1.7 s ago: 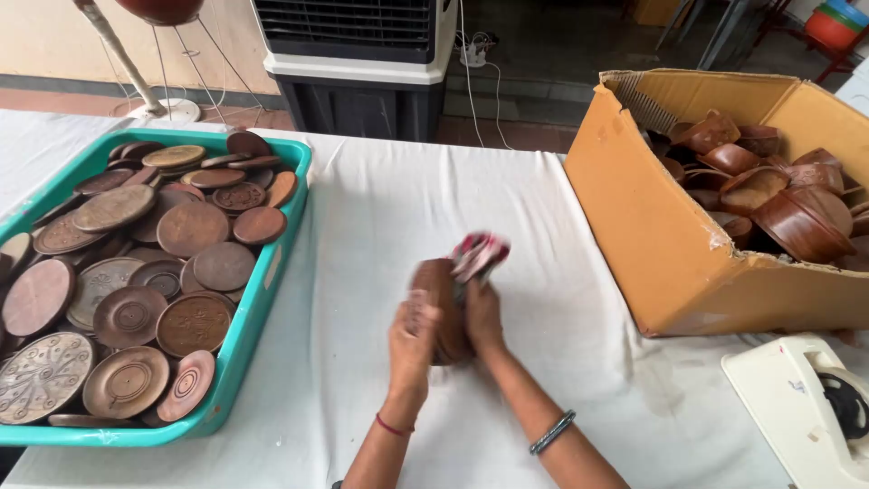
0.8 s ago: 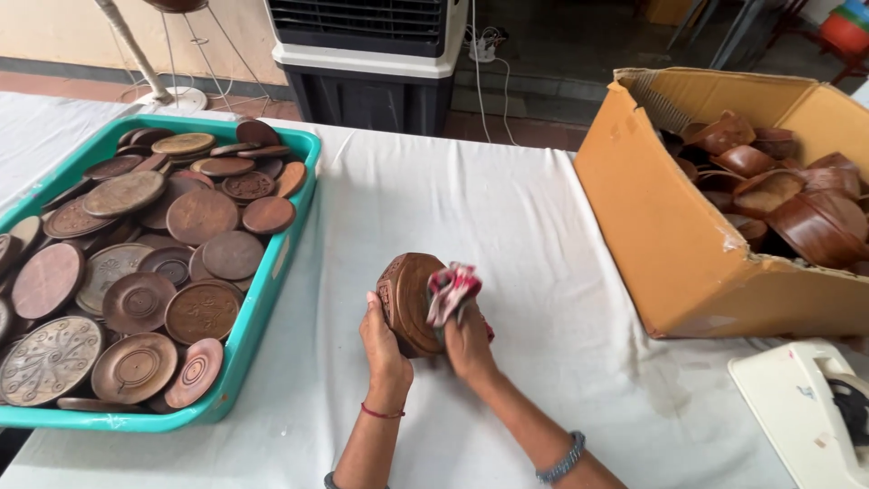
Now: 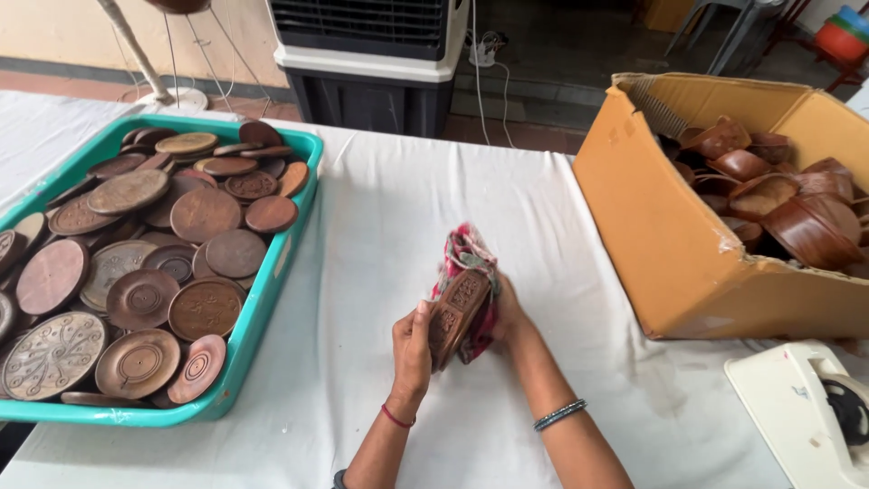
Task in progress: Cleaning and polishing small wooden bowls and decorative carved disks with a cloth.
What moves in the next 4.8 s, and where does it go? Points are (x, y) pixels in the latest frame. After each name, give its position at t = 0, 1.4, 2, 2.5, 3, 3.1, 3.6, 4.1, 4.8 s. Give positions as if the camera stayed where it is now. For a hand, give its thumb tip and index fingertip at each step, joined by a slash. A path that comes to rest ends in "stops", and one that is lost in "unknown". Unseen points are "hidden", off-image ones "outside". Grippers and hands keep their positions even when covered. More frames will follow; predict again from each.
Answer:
octagonal carved wooden bowl: (456, 312) (483, 324) (446, 318) (464, 310) (445, 318) (441, 318) (457, 305) (442, 303) (446, 299)
pink and grey patterned cloth: (471, 278) (516, 272) (444, 287) (495, 280) (448, 280) (439, 285) (488, 266) (494, 277) (464, 300)
left hand: (422, 302)/(454, 309) (486, 358)/(465, 325) (465, 332)/(456, 311) (474, 334)/(450, 316) (460, 331)/(447, 312) (461, 328)/(447, 302) (470, 326)/(443, 305) (430, 289)/(397, 292) (443, 302)/(417, 266)
right hand: (481, 259)/(455, 264) (530, 274)/(504, 269) (446, 305)/(448, 274) (511, 273)/(484, 269) (441, 294)/(444, 281) (438, 294)/(440, 282) (503, 270)/(478, 266) (504, 291)/(486, 299) (450, 297)/(445, 269)

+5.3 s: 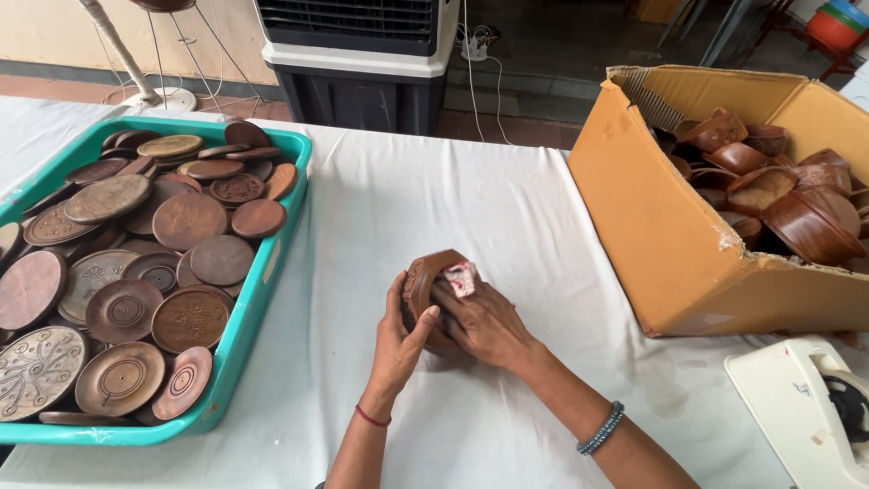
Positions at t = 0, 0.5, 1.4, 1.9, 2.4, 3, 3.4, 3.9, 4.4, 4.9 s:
pink and grey patterned cloth: (459, 285) (466, 314) (441, 333) (454, 294) (438, 342) (447, 303) (445, 318) (441, 317) (444, 305) (469, 271)
left hand: (434, 307)/(407, 271) (435, 308)/(403, 271) (418, 301)/(412, 274) (411, 296)/(416, 276) (400, 294)/(418, 282) (411, 295)/(412, 277) (404, 293)/(414, 276) (413, 293)/(421, 281) stops
right hand: (448, 319)/(429, 281) (438, 315)/(460, 314) (424, 369)/(428, 318) (436, 297)/(438, 283) (423, 373)/(430, 329) (427, 316)/(430, 289) (415, 345)/(422, 309) (418, 344)/(424, 303) (425, 315)/(426, 297) (456, 299)/(468, 259)

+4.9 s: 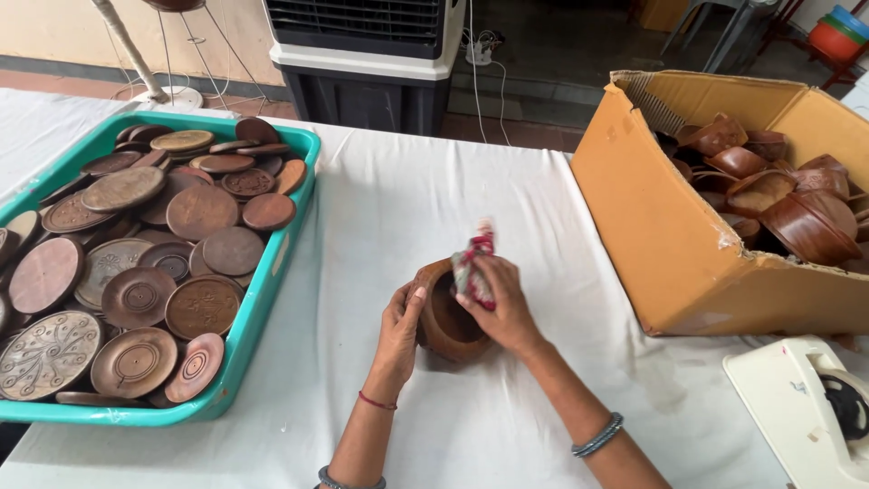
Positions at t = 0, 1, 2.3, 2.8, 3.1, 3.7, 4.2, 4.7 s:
pink and grey patterned cloth: (475, 269) (476, 270) (458, 299) (457, 323) (459, 301) (451, 304) (450, 298) (469, 281)
right hand: (463, 297)/(475, 258) (469, 291)/(478, 262) (444, 290)/(446, 279) (429, 339)/(439, 317) (445, 291)/(448, 283) (436, 309)/(439, 284) (452, 310)/(443, 273) (471, 304)/(476, 260)

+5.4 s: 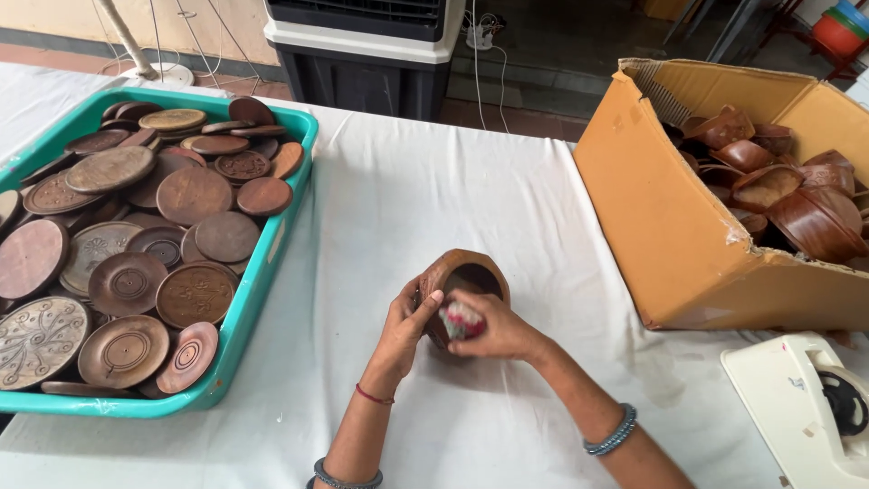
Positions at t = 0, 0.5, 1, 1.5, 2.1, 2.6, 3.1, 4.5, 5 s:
pink and grey patterned cloth: (463, 319) (463, 289) (466, 296) (463, 312) (451, 278) (461, 319) (464, 338) (531, 301) (535, 302)
left hand: (439, 291)/(433, 275) (436, 290)/(433, 268) (425, 281)/(414, 266) (433, 284)/(430, 273) (419, 279)/(425, 276) (428, 283)/(432, 278) (437, 285)/(438, 282) (480, 451)/(466, 379) unknown
right hand: (449, 346)/(442, 308) (465, 270)/(455, 264) (469, 280)/(461, 269) (461, 313)/(449, 295) (441, 295)/(434, 253) (473, 321)/(461, 293) (473, 343)/(450, 323) (546, 293)/(545, 279) (545, 293)/(543, 280)

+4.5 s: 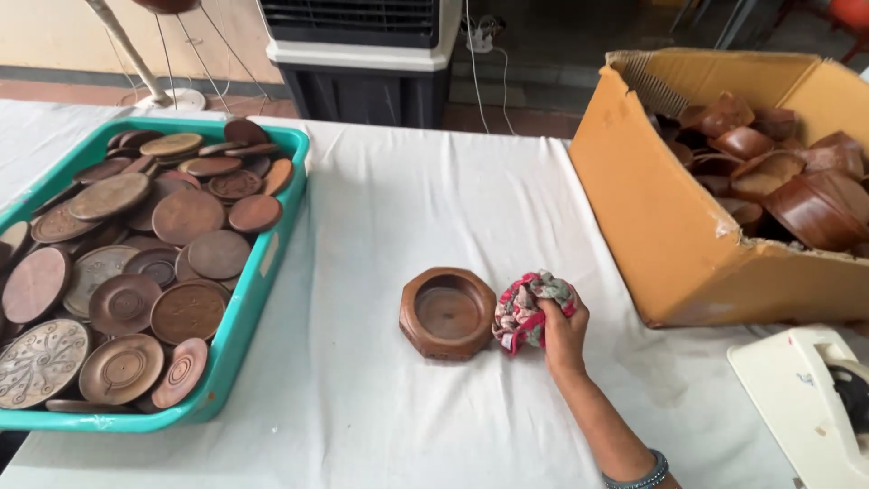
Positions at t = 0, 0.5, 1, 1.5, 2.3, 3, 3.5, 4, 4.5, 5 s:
octagonal carved wooden bowl: (448, 312) (448, 312) (448, 312) (450, 305) (432, 312) (423, 310) (434, 315) (460, 306) (459, 305) (447, 317)
pink and grey patterned cloth: (530, 308) (534, 310) (529, 309) (545, 307) (450, 271) (434, 335) (461, 280) (475, 338) (487, 278) (455, 319)
right hand: (545, 300)/(543, 286) (543, 300)/(541, 286) (541, 299)/(539, 287) (554, 300)/(559, 283) (419, 250)/(416, 254) (426, 365)/(410, 322) (442, 259)/(424, 263) (458, 364)/(454, 317) (470, 249)/(460, 256) (436, 344)/(431, 303)

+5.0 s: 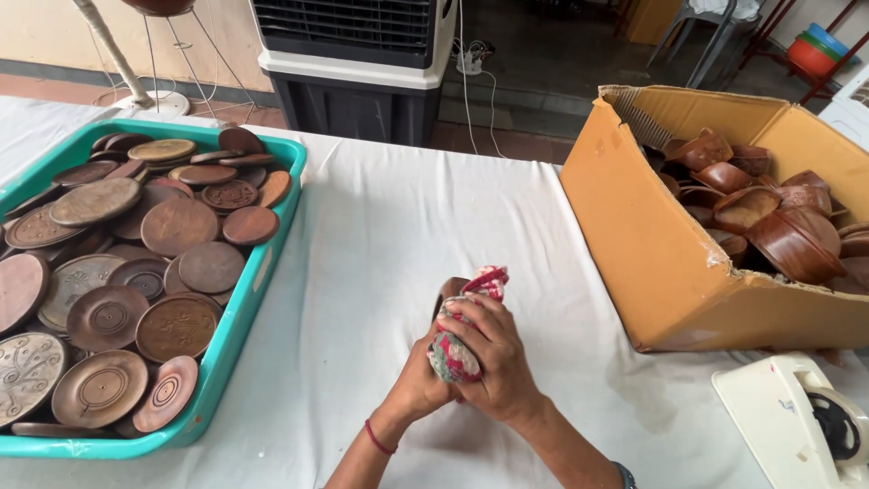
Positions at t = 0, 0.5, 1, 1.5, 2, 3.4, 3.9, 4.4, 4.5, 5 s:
octagonal carved wooden bowl: (455, 330) (480, 345) (473, 335) (435, 316) (405, 309) (426, 297) (446, 319) (470, 331) (472, 332) (443, 331)
pink and grey patterned cloth: (464, 333) (490, 298) (502, 305) (468, 296) (431, 318) (447, 328) (456, 292) (489, 275) (495, 277) (448, 296)
left hand: (471, 372)/(466, 315) (476, 403)/(486, 352) (484, 378)/(476, 315) (458, 340)/(439, 308) (394, 294)/(401, 287) (438, 325)/(427, 301) (455, 356)/(445, 331) (458, 388)/(462, 357) (460, 386)/(461, 353) (459, 356)/(447, 326)
right hand: (444, 357)/(441, 316) (485, 284)/(469, 297) (484, 309)/(489, 289) (454, 283)/(459, 265) (408, 325)/(414, 277) (444, 325)/(432, 290) (443, 268)/(437, 260) (500, 265)/(481, 276) (508, 266)/(487, 272) (424, 319)/(433, 302)

